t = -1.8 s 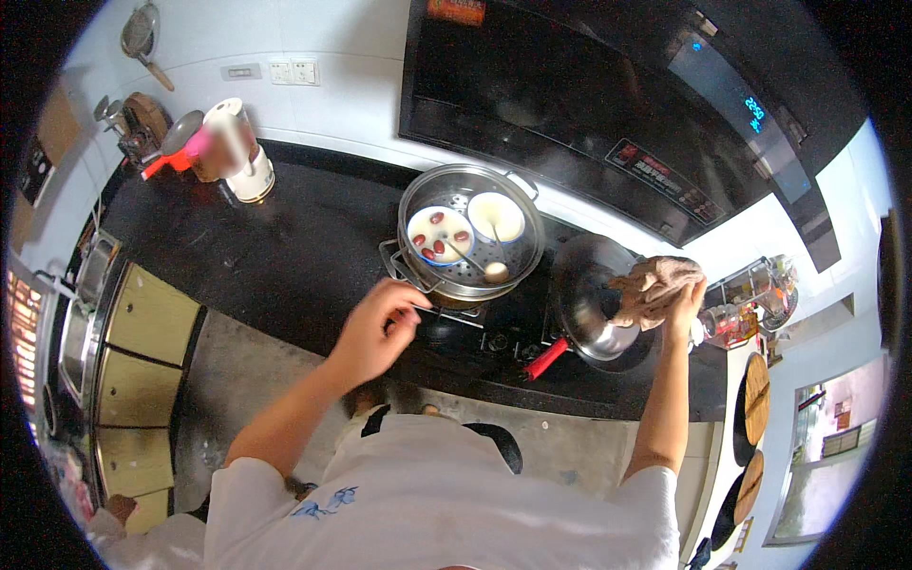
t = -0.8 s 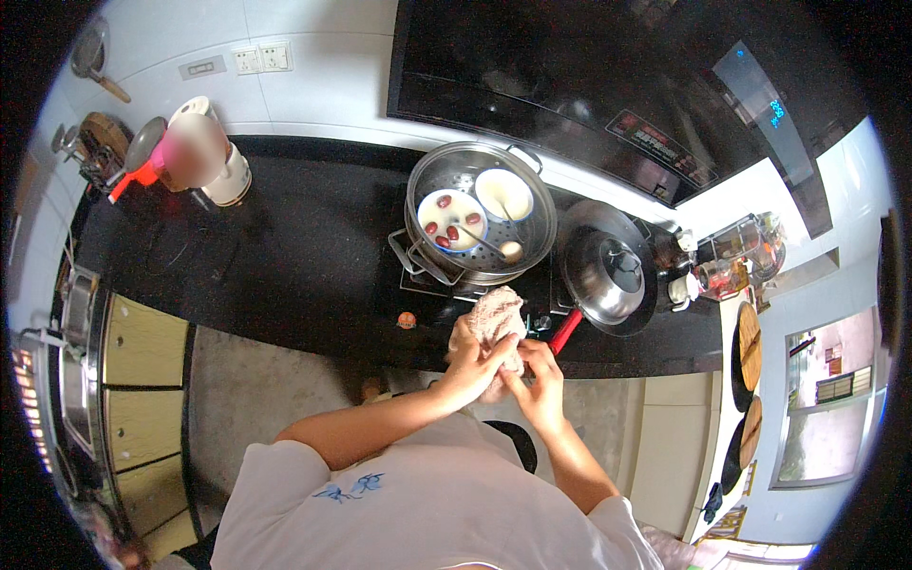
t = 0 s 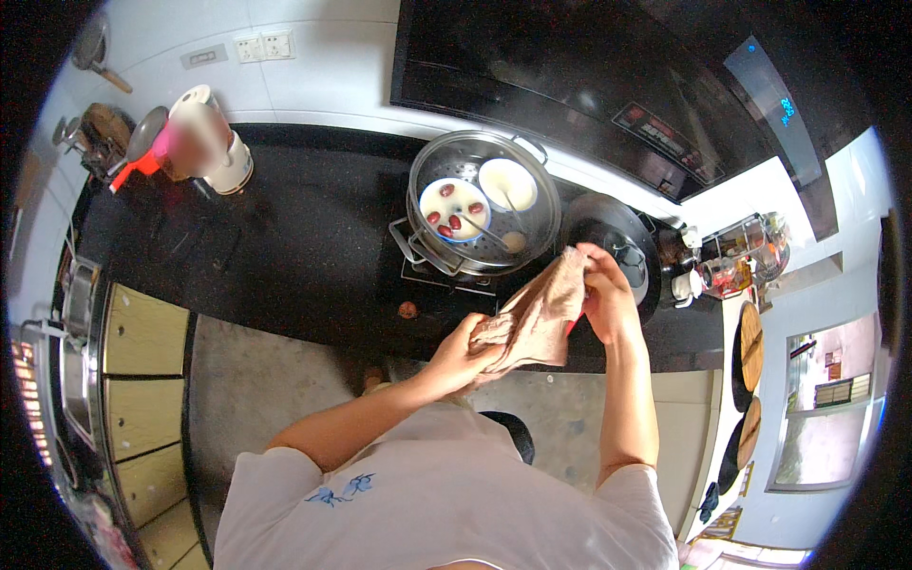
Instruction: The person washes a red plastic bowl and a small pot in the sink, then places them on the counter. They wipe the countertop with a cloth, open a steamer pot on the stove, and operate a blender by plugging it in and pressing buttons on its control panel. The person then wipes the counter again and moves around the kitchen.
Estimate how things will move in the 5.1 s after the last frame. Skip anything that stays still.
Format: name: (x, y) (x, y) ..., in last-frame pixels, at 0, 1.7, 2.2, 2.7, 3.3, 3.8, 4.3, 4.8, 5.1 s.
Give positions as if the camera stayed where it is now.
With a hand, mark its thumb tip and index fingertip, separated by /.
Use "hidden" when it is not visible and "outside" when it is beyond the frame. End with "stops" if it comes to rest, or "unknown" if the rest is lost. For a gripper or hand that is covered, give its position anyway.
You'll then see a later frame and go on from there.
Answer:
pinkish-brown cloth: (537, 316) (536, 284) (546, 281) (440, 349) (412, 331) (439, 311) stops
left hand: (504, 348)/(491, 321) (540, 324)/(526, 302) (540, 323)/(527, 304) (432, 341)/(429, 328) (408, 342)/(403, 327) (423, 347)/(427, 316) (400, 361)/(400, 336) (410, 352)/(409, 331) (429, 354)/(424, 330)
right hand: (585, 276)/(580, 246) (544, 218)/(546, 212) (591, 228)/(591, 226) (463, 356)/(471, 345) (493, 310)/(511, 312) (458, 333)/(462, 316) (711, 222)/(754, 212) (727, 181)/(780, 157) (674, 142)/(737, 106)

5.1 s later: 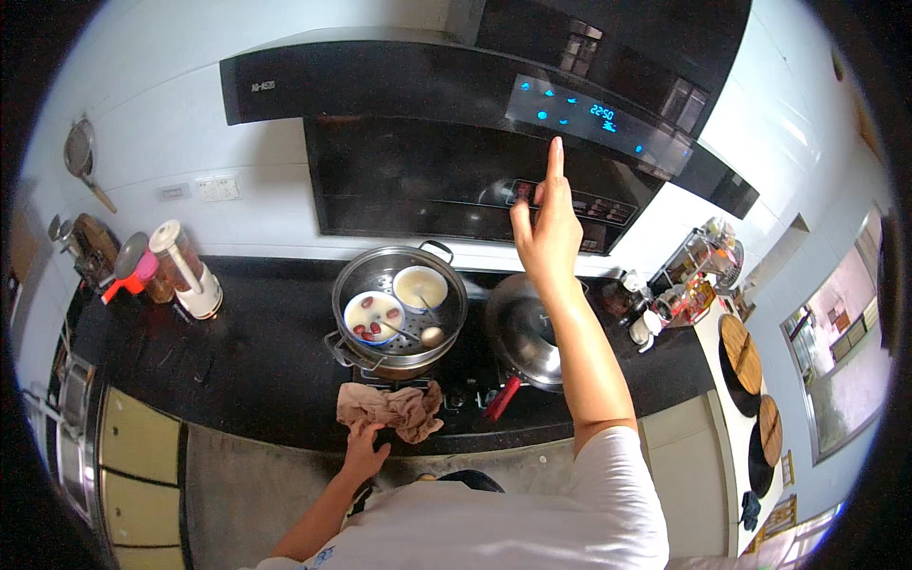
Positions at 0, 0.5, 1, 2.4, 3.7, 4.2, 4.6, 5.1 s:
white blender with glass jug: (187, 271) (187, 271) (187, 271) (187, 271) (187, 271) (183, 264) (182, 273) (179, 303)
black power cord: (182, 363) (182, 363) (182, 363) (141, 341) (138, 303) (197, 328) (178, 332) (171, 380)
left hand: (389, 448)/(382, 428) (385, 445)/(376, 425) (371, 459)/(363, 440) (159, 351)/(153, 346) (182, 349)/(183, 339) (190, 271)/(200, 270) (169, 277)/(174, 288) (153, 305)/(149, 317)
right hand: (520, 205)/(561, 143) (512, 196)/(545, 132) (419, 354)/(434, 307) (201, 372)/(201, 363) (184, 354)/(187, 348) (238, 368)/(238, 363) (220, 382)/(221, 370) (214, 417)/(214, 407)

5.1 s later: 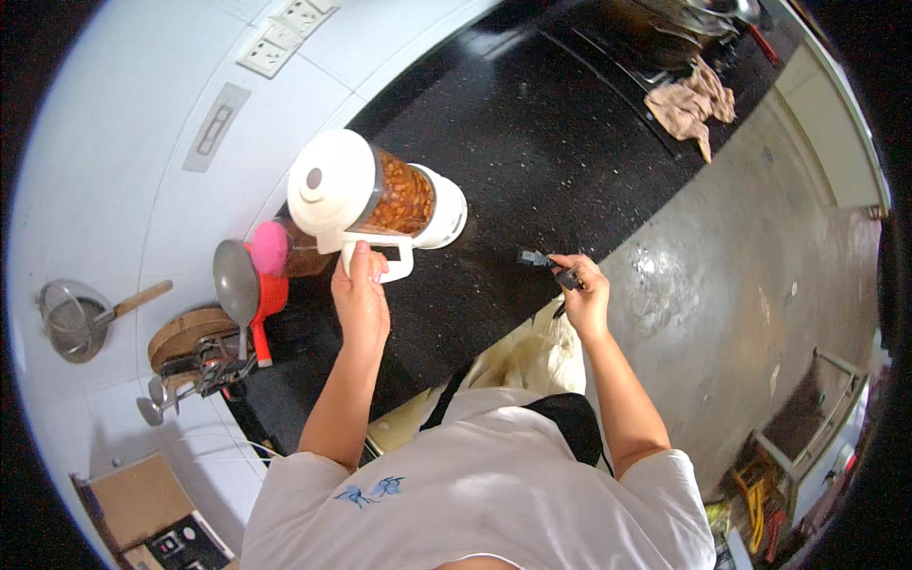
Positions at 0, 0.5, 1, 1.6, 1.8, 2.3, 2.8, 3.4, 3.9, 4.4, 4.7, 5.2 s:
white blender with glass jug: (385, 198) (402, 234) (378, 258) hidden hidden hidden hidden (413, 242) (425, 237) (409, 258) (416, 260) (419, 250)
black power cord: (553, 271) (590, 289) (554, 233) (551, 225) (548, 225) (542, 222) (542, 220) (528, 256) (455, 179) (420, 147) (408, 139) (378, 143)
left hand: (357, 243)/(368, 267) (368, 285)/(378, 308) (306, 346)/(351, 321) unknown
right hand: (564, 276)/(557, 263) (595, 299)/(590, 275) (531, 263)/(519, 247) (521, 257)/(510, 240) (517, 259)/(505, 243) (517, 260)/(502, 244) (521, 257)/(501, 241) (507, 313)/(486, 304) (398, 58)/(405, 61) (334, 48)/(343, 61) (311, 56)/(316, 68) (296, 65)/(298, 75)

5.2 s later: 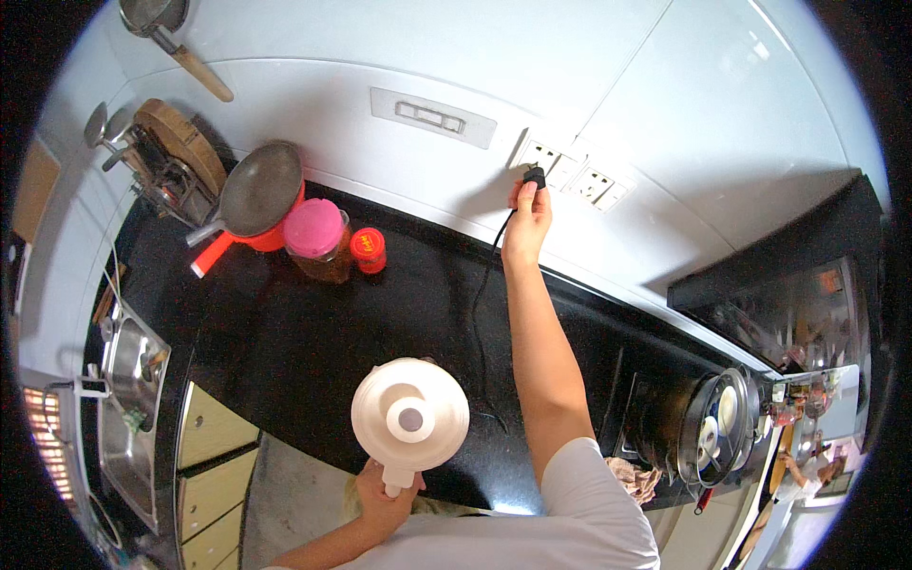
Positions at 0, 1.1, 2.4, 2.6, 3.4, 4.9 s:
white blender with glass jug: (409, 416) (413, 420) (418, 405) (418, 405) (423, 379) (464, 326)
black power cord: (477, 313) (481, 313) (487, 260) stops
left hand: (417, 473)/(418, 480) (421, 474)/(424, 478) (347, 421)/(344, 363) (366, 415)/(393, 345) (404, 394)/(399, 343) (421, 386)/(396, 313)
right hand: (530, 180)/(517, 182) (530, 176)/(528, 190) (578, 311)/(593, 289) (468, 468)/(477, 468) (421, 402)/(454, 377) (550, 207)/(540, 173)

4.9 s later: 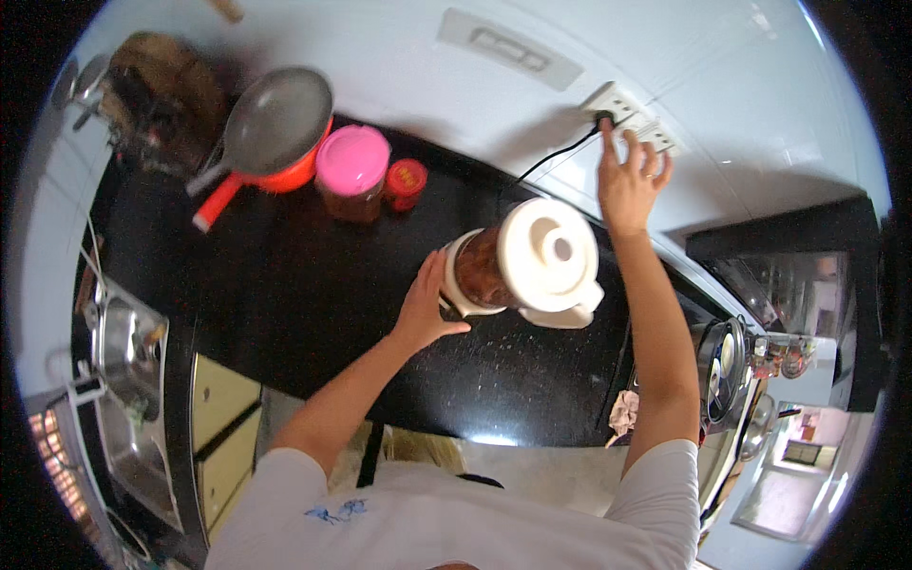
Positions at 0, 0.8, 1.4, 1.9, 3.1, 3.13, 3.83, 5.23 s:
white blender with glass jug: (516, 266) (533, 264) (534, 240) (524, 236) (520, 245) (522, 247) (515, 246) (512, 244)
left hand: (466, 328)/(441, 252) (440, 319)/(432, 259) (458, 313)/(453, 239) (457, 313)/(449, 240) (463, 304)/(448, 243) stops
right hand: (610, 158)/(608, 126) (541, 346)/(573, 334) (563, 292)/(563, 280) (570, 276)/(567, 261) (570, 290)/(572, 262) stops

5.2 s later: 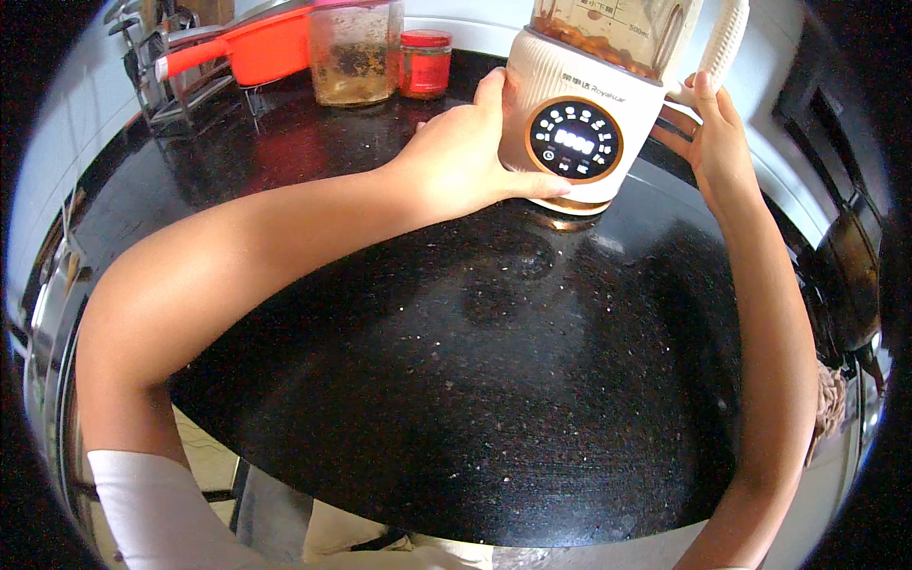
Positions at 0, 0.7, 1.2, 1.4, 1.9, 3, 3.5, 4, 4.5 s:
left hand: (554, 185)/(500, 79) (542, 161)/(506, 79) (542, 180)/(509, 78) (543, 181)/(509, 78) (542, 173)/(509, 82) (542, 160)/(507, 81) (553, 172)/(504, 84) stops

